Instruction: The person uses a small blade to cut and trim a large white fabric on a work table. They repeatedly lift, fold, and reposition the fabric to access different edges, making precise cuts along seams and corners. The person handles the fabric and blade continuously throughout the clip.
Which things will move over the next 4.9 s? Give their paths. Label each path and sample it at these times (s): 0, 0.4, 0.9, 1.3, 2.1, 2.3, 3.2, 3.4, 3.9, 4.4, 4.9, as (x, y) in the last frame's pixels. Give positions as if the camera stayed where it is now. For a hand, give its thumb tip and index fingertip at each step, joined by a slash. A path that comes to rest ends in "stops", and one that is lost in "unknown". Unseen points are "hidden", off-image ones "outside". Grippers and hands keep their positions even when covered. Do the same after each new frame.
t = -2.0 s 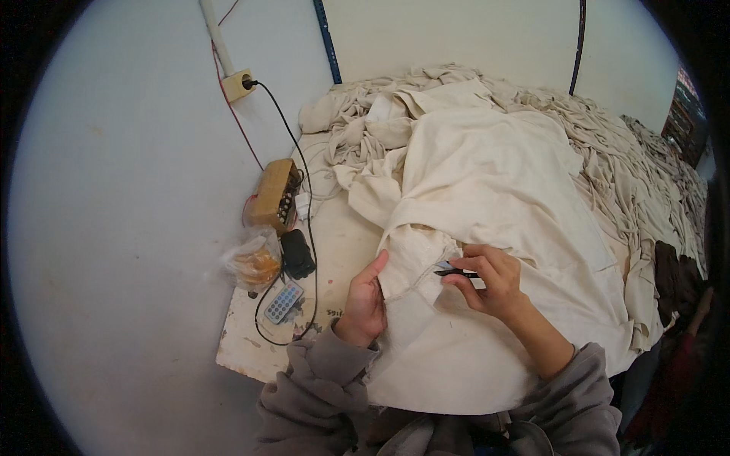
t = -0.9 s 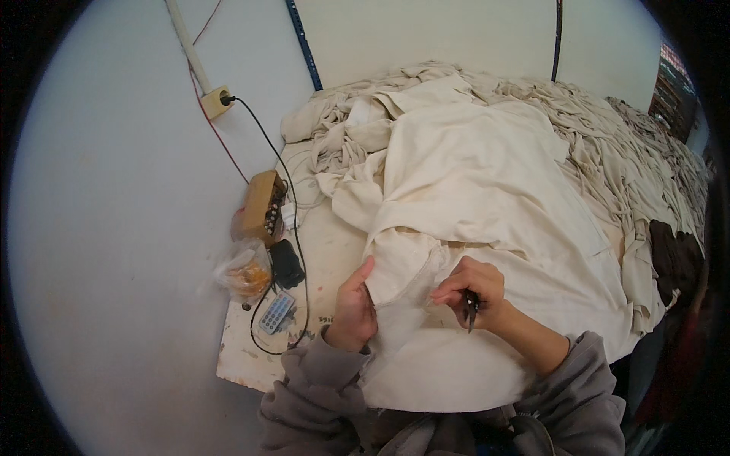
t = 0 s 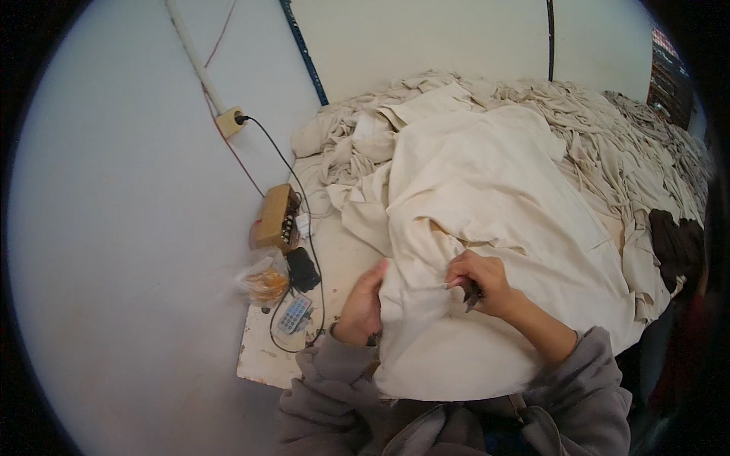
large white fabric garment: (485, 234) (473, 233) (478, 238) (473, 222) (475, 270) (476, 276) (489, 268) (487, 267) (489, 270) (477, 272) (480, 264)
small black thread snips: (471, 294) (483, 271) (455, 270) (498, 257) (476, 409) (482, 411) (544, 407) (522, 335) (538, 366) (528, 373) (520, 350)
left hand: (387, 261)/(404, 260) (351, 282)/(368, 262) (376, 307)/(358, 264) (360, 306)/(307, 257) (453, 354)/(446, 340) (431, 332)/(427, 332) (389, 328)/(372, 313) (398, 322)/(387, 305) (339, 301)/(339, 293) (444, 362)/(441, 351) (463, 336)/(444, 317)
right hand: (448, 285)/(451, 279) (451, 273)/(453, 251) (428, 280)/(434, 267) (469, 254)/(472, 251) (474, 409)/(451, 393) (479, 411)/(455, 393) (511, 427)/(505, 417) (504, 343)/(511, 322) (525, 361)/(525, 340) (511, 375)/(503, 353) (524, 351)/(514, 332)

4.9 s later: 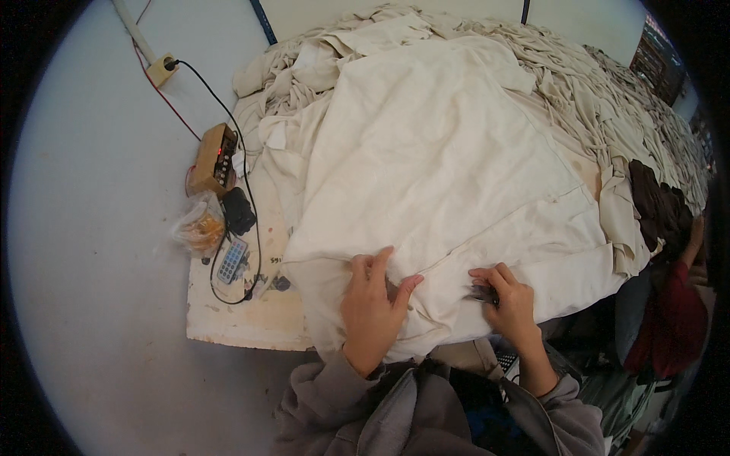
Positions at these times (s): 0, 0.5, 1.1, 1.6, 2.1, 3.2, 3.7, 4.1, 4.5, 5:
large white fabric garment: (433, 194) (434, 196) (431, 194) (418, 193) (417, 192) (421, 203) (433, 195) (432, 200) (453, 194) (446, 191)
small black thread snips: (484, 294) (483, 295) (448, 276) (401, 267) (407, 267) (486, 241) (481, 249) (475, 253) (501, 340) (456, 280)
left hand: (414, 276)/(390, 254) (382, 270)/(381, 270) (385, 268)/(380, 270) (397, 278)/(391, 275) (397, 279)/(393, 275) (281, 321)/(257, 309) (428, 296)/(422, 296) (396, 290)/(406, 300) (386, 293)/(396, 300) (389, 292)/(393, 295)
right hand: (489, 295)/(475, 272) (488, 294)/(476, 274) (435, 289)/(444, 259) (411, 279)/(411, 259) (417, 275)/(416, 259) (491, 244)/(486, 234) (479, 251)/(475, 242) (474, 256)/(470, 246) (494, 325)/(466, 318) (437, 278)/(428, 273)

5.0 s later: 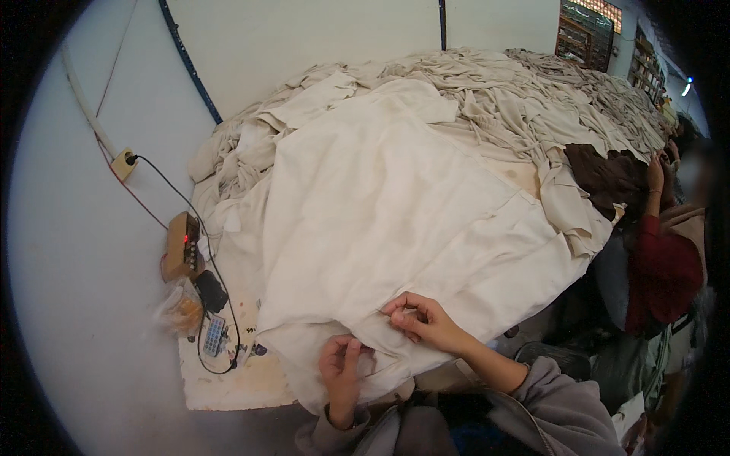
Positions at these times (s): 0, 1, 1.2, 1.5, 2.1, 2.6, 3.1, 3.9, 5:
large white fabric garment: (382, 239) (363, 254) (362, 253) (363, 257) (377, 256) (356, 282) (356, 270) (382, 249) (382, 249)
small black thread snips: (399, 316) (379, 338) (377, 338) (378, 339) (477, 304) (489, 328) (484, 274) (442, 260) (442, 260)
left hand: (354, 339)/(358, 341) (360, 344)/(364, 344) (362, 346)/(365, 345) (362, 347)/(366, 344) (303, 389)/(296, 383) (229, 394)/(225, 376) (361, 355)/(319, 320) (171, 185)/(165, 164) (344, 323)/(341, 295)
right hand: (392, 317)/(385, 315) (390, 347)/(377, 333) (391, 346)/(376, 333) (393, 347)/(381, 334) (474, 305)/(464, 289) (483, 330)/(463, 321) (487, 276)/(467, 252) (318, 425)/(259, 373) (445, 304)/(431, 278)

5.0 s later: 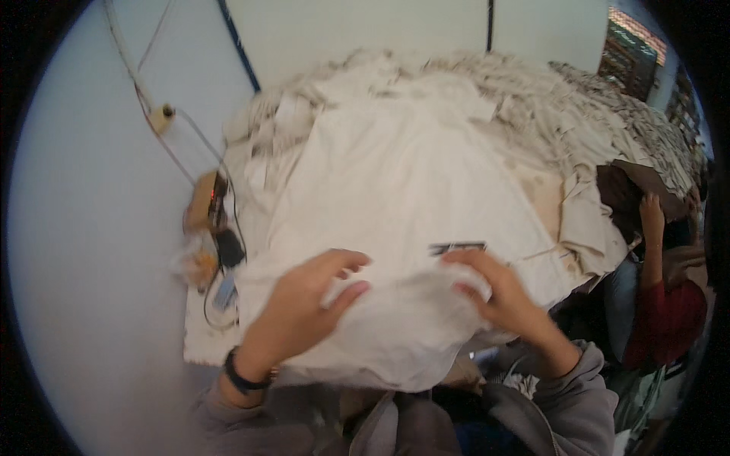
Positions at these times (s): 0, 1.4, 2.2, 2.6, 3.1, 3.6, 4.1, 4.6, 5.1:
large white fabric garment: (394, 234) (391, 247) (388, 257) (394, 251) (385, 260) (399, 254) (398, 252) (392, 261) (389, 257)
small black thread snips: (459, 247) (545, 239) (540, 250) (540, 270) (527, 290) (571, 285) (524, 277) (589, 269) (551, 256)
left hand: (359, 289)/(360, 262) (348, 322)/(315, 284) (393, 363)/(399, 357) (348, 311)/(349, 293) (338, 333)/(343, 327) (334, 348)/(339, 338) (337, 325)/(318, 300) (334, 367)/(329, 338) (358, 351)/(340, 308)
right hand: (457, 289)/(447, 262) (553, 226)/(538, 226) (524, 236)/(513, 250) (522, 263)/(512, 248) (525, 290)/(513, 280) (567, 283)/(561, 276) (532, 279)/(527, 259) (592, 272)/(588, 255) (557, 268)/(555, 243)

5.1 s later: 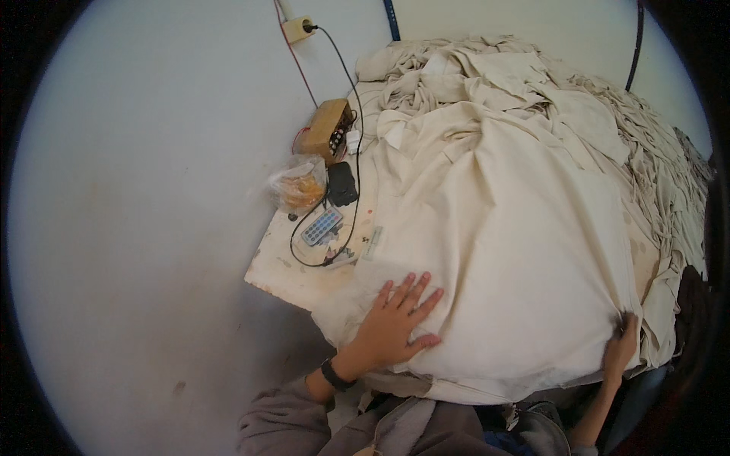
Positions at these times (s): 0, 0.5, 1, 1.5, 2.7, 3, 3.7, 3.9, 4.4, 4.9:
large white fabric garment: (496, 256) (510, 276) (504, 285) (487, 265) (509, 280) (511, 276) (514, 282) (518, 283) (532, 290) (545, 295)
small black thread snips: (620, 324) (605, 318) (580, 258) (542, 279) (496, 348) (520, 340) (544, 333) (532, 334) (522, 358) (526, 343)
left hand: (437, 339)/(440, 291) (440, 307)/(436, 264) (423, 230)/(426, 207) (392, 186)/(395, 195) (407, 249)/(404, 246) (408, 253)/(404, 249) (409, 262)/(408, 258) (409, 266)/(406, 262) (399, 266)/(405, 252) (413, 259)/(403, 259)
right hand: (619, 338)/(629, 314) (612, 331)/(612, 297) (582, 277)/(563, 240) (536, 279)/(521, 258) (502, 352)/(483, 324) (503, 348)/(495, 328) (522, 333)/(503, 334) (510, 328)/(494, 326) (505, 362)/(479, 358) (510, 345)/(503, 308)

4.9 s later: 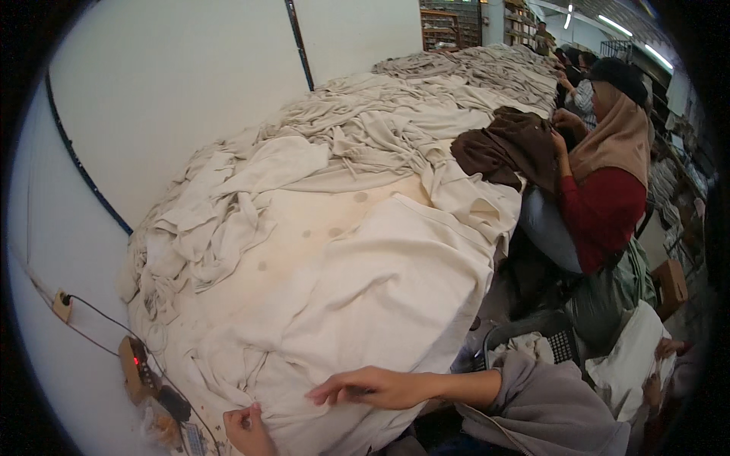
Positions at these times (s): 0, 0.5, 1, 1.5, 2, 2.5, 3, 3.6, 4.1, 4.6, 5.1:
large white fabric garment: (359, 325) (348, 331) (295, 371) (263, 384) (255, 390) (234, 384) (236, 383) (266, 390) (262, 393) (240, 374) (239, 372)
small black thread snips: (356, 391) (322, 419) (352, 411) (357, 402) (279, 390) (239, 412) (255, 407) (251, 386) (229, 374) (253, 399) (247, 397)
left hand: (254, 409)/(251, 414) (241, 419)/(244, 427) (244, 423)/(249, 427) (219, 441)/(224, 442) (244, 416)/(240, 417) (238, 421)/(238, 423) (225, 435)/(215, 434) (248, 413)/(251, 409) stops
right hand: (341, 408)/(310, 394) (334, 411)/(309, 400) (355, 407)/(318, 400) (360, 396)/(323, 396) (277, 394)/(260, 383) (250, 413)/(237, 408) (264, 414)/(244, 404) (249, 397)/(245, 391) (231, 396)/(235, 390) (260, 405)/(249, 397) (252, 403)/(242, 395)

